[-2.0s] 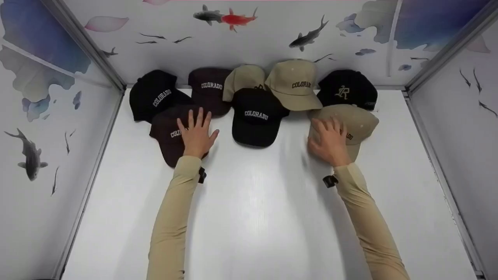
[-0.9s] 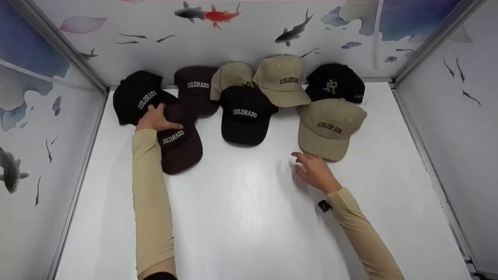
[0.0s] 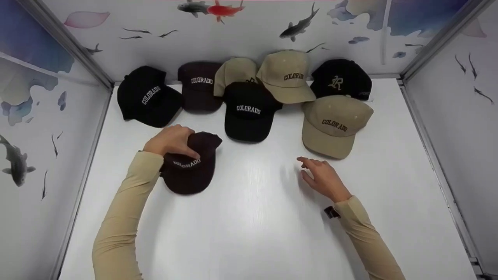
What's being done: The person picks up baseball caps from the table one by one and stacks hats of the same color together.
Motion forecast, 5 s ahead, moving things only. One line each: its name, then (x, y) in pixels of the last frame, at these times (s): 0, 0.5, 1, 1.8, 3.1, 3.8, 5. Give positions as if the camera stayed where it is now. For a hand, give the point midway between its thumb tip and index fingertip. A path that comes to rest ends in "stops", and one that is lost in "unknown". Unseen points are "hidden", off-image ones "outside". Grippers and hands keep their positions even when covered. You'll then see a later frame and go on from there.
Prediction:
maroon COLORADO cap: (189, 162) (203, 161) (203, 159) (197, 161) stops
tan COLORADO cap: (335, 125) (335, 125) (335, 125) (335, 125) (330, 126) (329, 130) (257, 158)
left hand: (202, 147) (215, 139) (217, 133) (205, 132) (198, 184) stops
right hand: (303, 166) (303, 170) (304, 171) (313, 169) (348, 109) (342, 119) (269, 144)

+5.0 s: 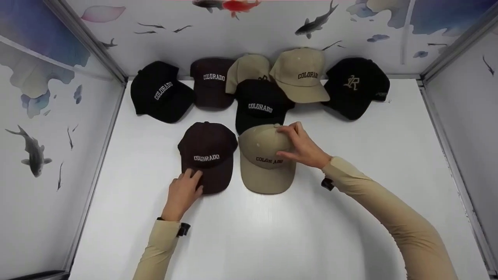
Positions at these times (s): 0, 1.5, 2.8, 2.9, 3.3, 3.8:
tan COLORADO cap: (300, 75) (300, 75) (297, 83) (298, 86) (301, 91) (306, 91)
left hand: (207, 180) (260, 187) stops
right hand: (281, 144) (322, 96) (315, 78) (316, 80) (319, 88) (329, 84)

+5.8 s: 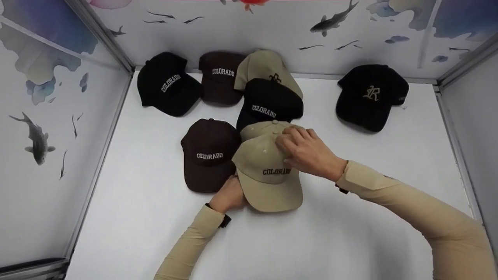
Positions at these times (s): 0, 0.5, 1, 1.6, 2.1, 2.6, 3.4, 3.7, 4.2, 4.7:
tan COLORADO cap: (268, 171) (268, 164) (270, 159) (271, 161) (276, 155) stops
black COLORADO cap: (270, 104) (270, 104) (270, 104) (270, 104) (267, 104) (269, 104) (289, 106) (296, 102) (335, 112) (357, 165)
left hand: (254, 188) (256, 195) (260, 198) (267, 197) (267, 196) (267, 196) (268, 195) (268, 195) (267, 192) (280, 189)
right hand: (284, 153) (287, 143) (281, 144) (277, 146) (288, 114) (297, 97) (291, 92) (306, 92) (355, 104) (371, 143)

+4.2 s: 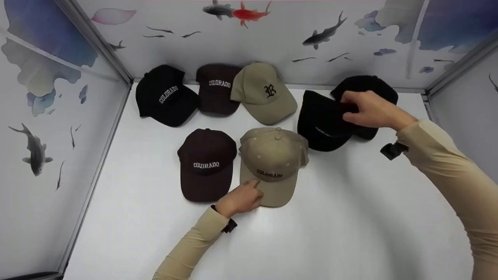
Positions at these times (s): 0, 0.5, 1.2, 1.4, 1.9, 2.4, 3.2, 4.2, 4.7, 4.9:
black COLORADO cap: (327, 121) (350, 171) (340, 170) (340, 169) (335, 166) stops
black cap with gold R: (367, 97) (367, 97) (367, 97) (367, 97) (367, 97) (362, 103) (359, 114) (371, 123) (400, 110) (404, 108)
left hand: (264, 200) (276, 197) (281, 194) (299, 199) (329, 207) (323, 204) stops
right hand: (346, 113) (363, 150) (346, 138) (345, 134) (359, 117) (370, 101) (368, 106) (393, 104) (405, 101) (420, 99)

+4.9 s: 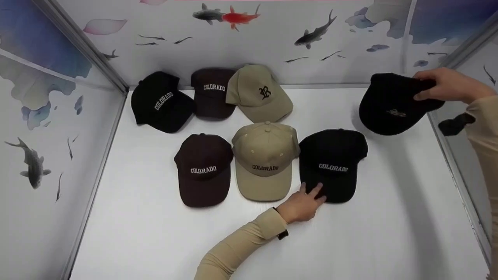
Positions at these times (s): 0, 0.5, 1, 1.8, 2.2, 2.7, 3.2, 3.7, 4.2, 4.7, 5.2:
black cap with gold R: (398, 103) (402, 142) (344, 168) (335, 166) stops
left hand: (323, 203) (322, 204) (316, 213) (328, 214) (326, 208) (327, 207) (323, 207) (292, 152) (258, 103) (247, 90) (246, 86)
right hand: (414, 94) (417, 126) (367, 164) (338, 140) (339, 137) (334, 158) (335, 158) (333, 169) (333, 186) (335, 199) (334, 191)

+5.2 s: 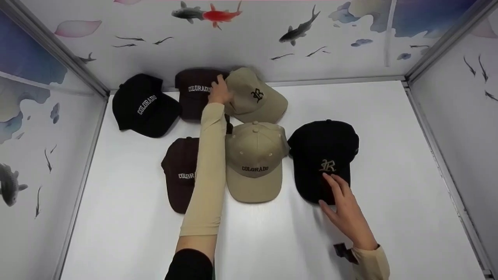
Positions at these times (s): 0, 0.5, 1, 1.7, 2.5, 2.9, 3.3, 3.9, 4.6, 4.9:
tan cap with black R: (254, 96) (256, 99) (253, 103) (245, 82) (257, 93) (254, 112) (254, 166) (254, 172) stops
left hand: (232, 85) (239, 90) (240, 88) (240, 63) (254, 76) (255, 89) (266, 138) (270, 144) (268, 139) (266, 138)
right hand: (325, 188) (302, 165) (295, 161) (300, 165) (309, 170) (311, 168) (310, 166) (302, 169) (267, 191) (265, 197)

